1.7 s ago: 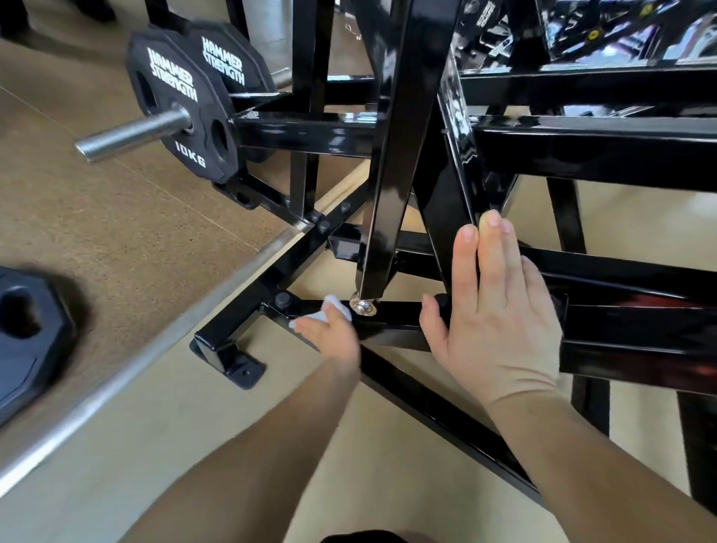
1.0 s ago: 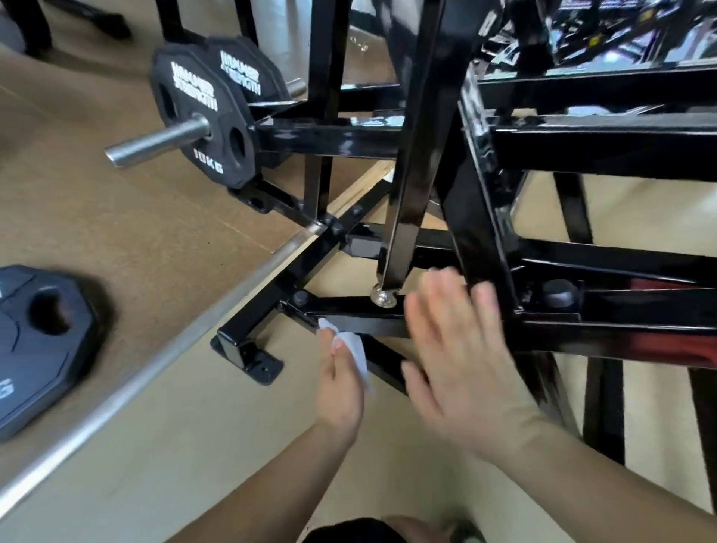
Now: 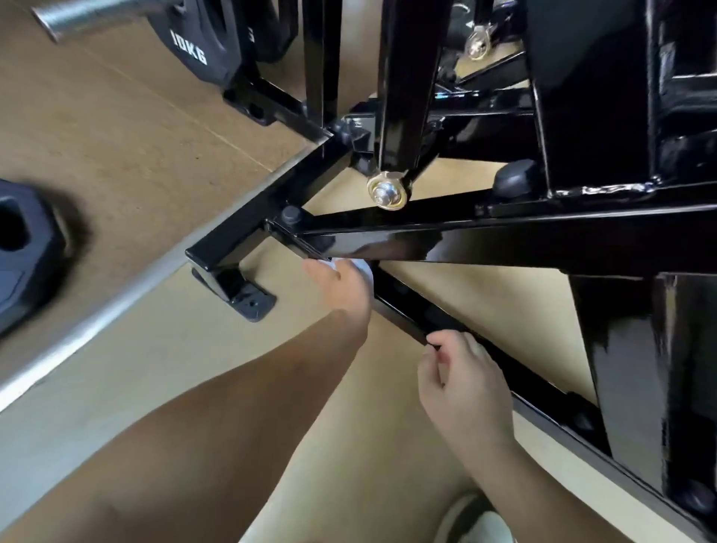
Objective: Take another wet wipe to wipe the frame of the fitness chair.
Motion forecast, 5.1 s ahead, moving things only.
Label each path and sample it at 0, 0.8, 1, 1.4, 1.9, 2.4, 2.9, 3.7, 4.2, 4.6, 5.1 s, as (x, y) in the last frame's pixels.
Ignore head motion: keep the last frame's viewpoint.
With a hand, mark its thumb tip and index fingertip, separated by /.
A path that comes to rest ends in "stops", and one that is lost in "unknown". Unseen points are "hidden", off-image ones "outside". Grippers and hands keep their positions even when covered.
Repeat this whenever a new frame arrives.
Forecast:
white wet wipe: (356, 271) (444, 320) (444, 314) (416, 319) (478, 361) (480, 362) (449, 314) (459, 330) (453, 345) (421, 315) (409, 307)
left hand: (337, 263)/(318, 265) (433, 306)/(432, 307) (433, 311)/(468, 331) (381, 318)/(405, 325) (408, 320)/(402, 328) (408, 364)/(396, 352) (399, 372)/(404, 363) (450, 346)/(443, 349) (423, 349)/(420, 346) (367, 327)/(374, 313) (328, 339)/(334, 323)
right hand: (431, 356)/(430, 345) (443, 344)/(464, 382) (437, 336)/(446, 343) (413, 337)/(434, 297) (462, 386)/(490, 343) (479, 372)/(497, 335) (439, 365)/(448, 322) (478, 382)/(454, 339) (468, 370)/(463, 332) (428, 340)/(429, 302) (422, 332)/(424, 292)

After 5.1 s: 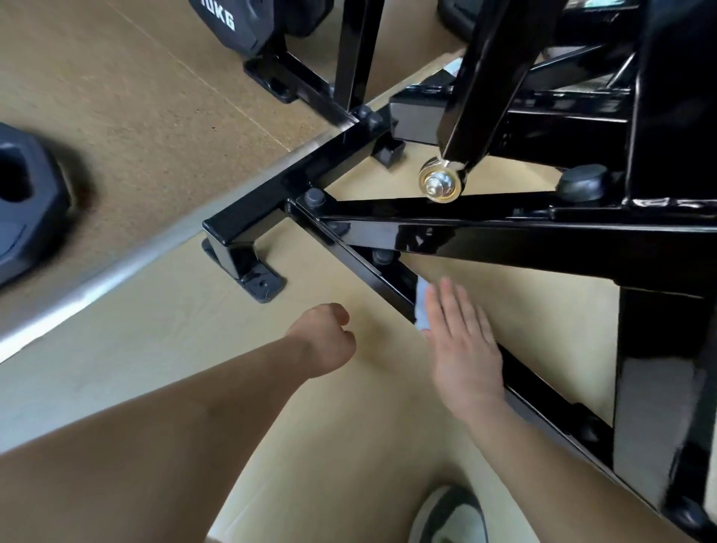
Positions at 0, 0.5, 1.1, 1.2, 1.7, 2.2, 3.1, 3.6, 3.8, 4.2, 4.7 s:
white wet wipe: (425, 303) (408, 291) (497, 359) (472, 340) (443, 336) (495, 364) hidden hidden hidden outside outside
left hand: (341, 327)/(346, 312) (363, 349)/(367, 333) (419, 371)/(429, 355) (409, 364)/(416, 347) (396, 359)/(402, 341) (440, 366)/(439, 364) unknown
right hand: (435, 329)/(441, 290) (410, 318)/(415, 270) (488, 376)/(520, 346) (462, 354)/(489, 319) (448, 324)/(465, 292) (486, 386)/(477, 358) unknown

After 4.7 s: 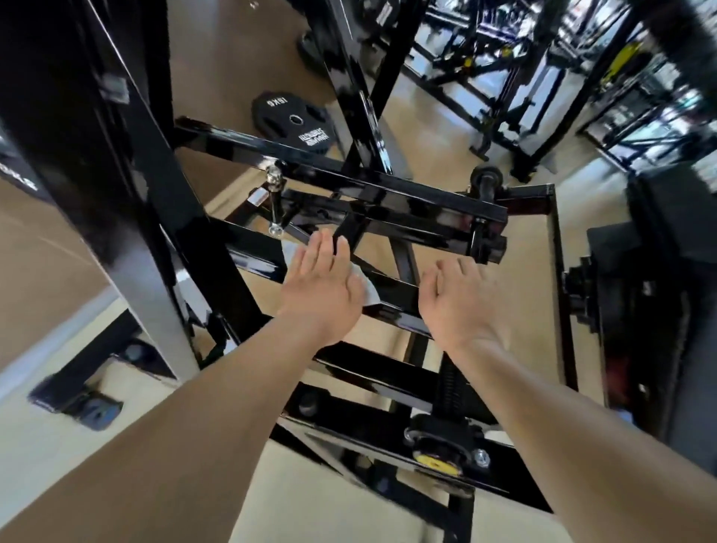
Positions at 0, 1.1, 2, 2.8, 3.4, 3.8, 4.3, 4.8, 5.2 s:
white wet wipe: (327, 272) (432, 310) hidden hidden hidden hidden hidden hidden hidden
left hand: (352, 269)/(339, 240) (466, 367)/(470, 320) unknown
right hand: (435, 263)/(438, 279) (472, 314)/(469, 293) unknown

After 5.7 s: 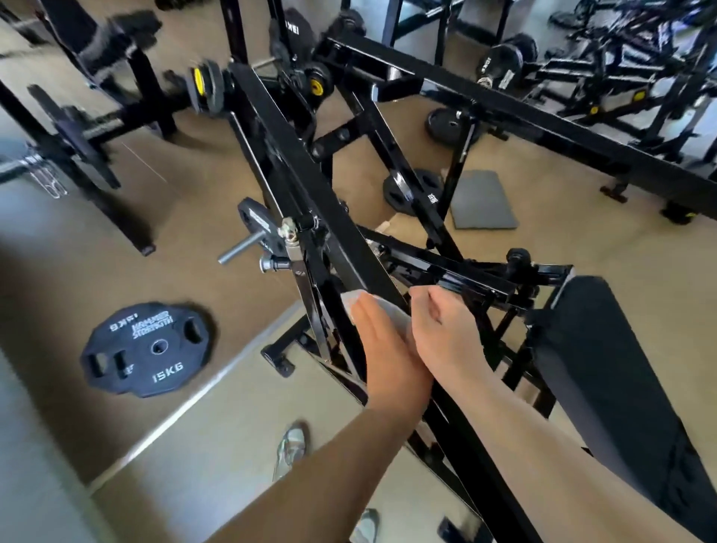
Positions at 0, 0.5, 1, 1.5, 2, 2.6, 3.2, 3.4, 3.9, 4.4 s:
white wet wipe: (381, 313) (359, 271) (382, 312) (372, 303) (280, 351) (207, 305) (246, 300) (263, 275) (299, 291) (307, 301)
left hand: (437, 320)/(389, 297) (385, 275)/(369, 263) (412, 315)/(373, 300) (395, 315)/(357, 303) (288, 353)/(306, 346) (210, 289)/(224, 286) (246, 294)/(252, 302) (262, 273)/(272, 284) (291, 276)/(318, 284) (299, 284)/(320, 293)
right hand: (419, 287)/(408, 304) (409, 271)/(388, 281) (435, 302)/(417, 312) (442, 342)/(432, 327) (298, 355)/(295, 358) (219, 282)/(205, 296) (279, 210)/(295, 189) (275, 207)/(292, 190) (281, 209)/(293, 202) (284, 208)/(296, 205)

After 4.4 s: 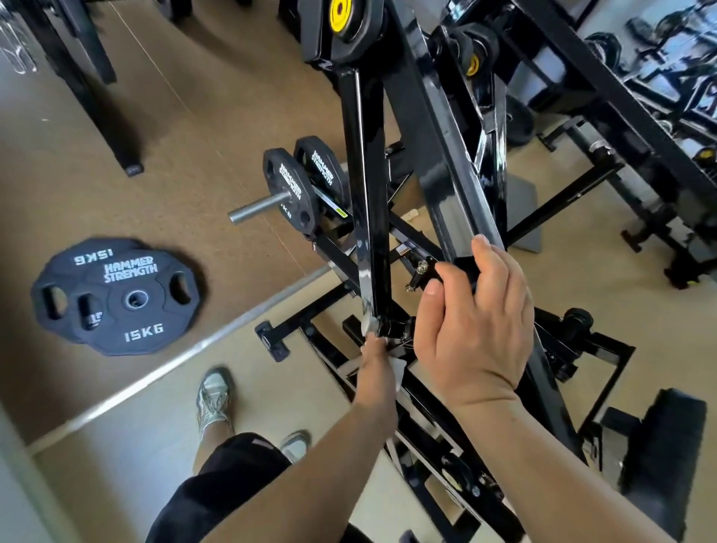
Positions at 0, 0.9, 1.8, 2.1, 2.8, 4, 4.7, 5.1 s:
white wet wipe: (387, 358) (371, 328) (354, 397) (351, 410) (377, 362) (355, 351) (362, 367) (350, 369)
left hand: (385, 338)/(399, 346) (408, 321)/(411, 316) (348, 373)/(364, 382) (349, 374)/(357, 391) (296, 366)/(305, 373) (341, 340)/(345, 336) (341, 359)/(346, 351) (348, 346)/(350, 350)
right hand: (448, 281)/(452, 270) (447, 281)/(455, 264) (370, 390)/(385, 357) (376, 398)/(358, 392) (373, 367)/(401, 350) (369, 346)/(403, 360) (349, 359)/(378, 366) (358, 380)/(374, 368)

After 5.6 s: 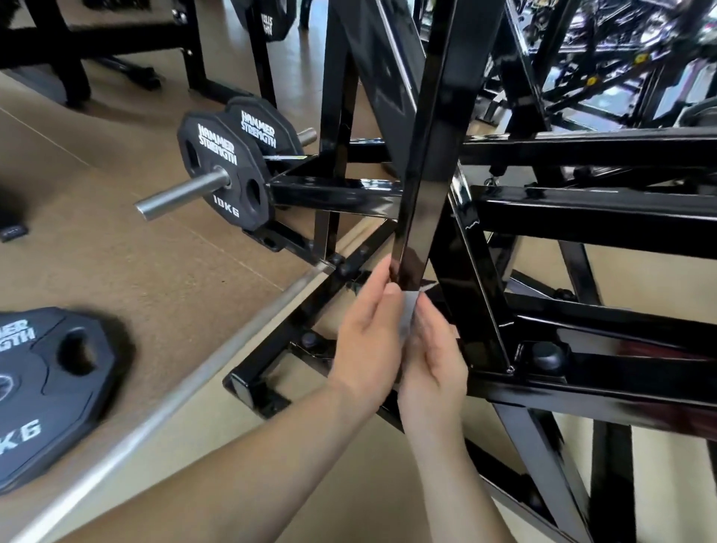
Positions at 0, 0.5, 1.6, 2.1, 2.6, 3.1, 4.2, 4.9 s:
white wet wipe: (409, 311) (423, 290) (330, 349) (286, 353) (338, 343) (344, 348) (344, 351) (278, 356)
left hand: (398, 292)/(412, 262) (421, 289)/(402, 239) (326, 327)/(335, 335) (287, 337)/(282, 348) (349, 357)/(355, 337) (354, 356)/(363, 336) (362, 363)/(365, 338) (276, 361)/(267, 380)
right hand: (415, 333)/(421, 297) (469, 337)/(483, 288) (378, 387)/(363, 378) (331, 389)/(328, 403) (351, 398)/(355, 411) (348, 400)/(353, 400) (373, 376)/(381, 396) (315, 366)/(314, 367)

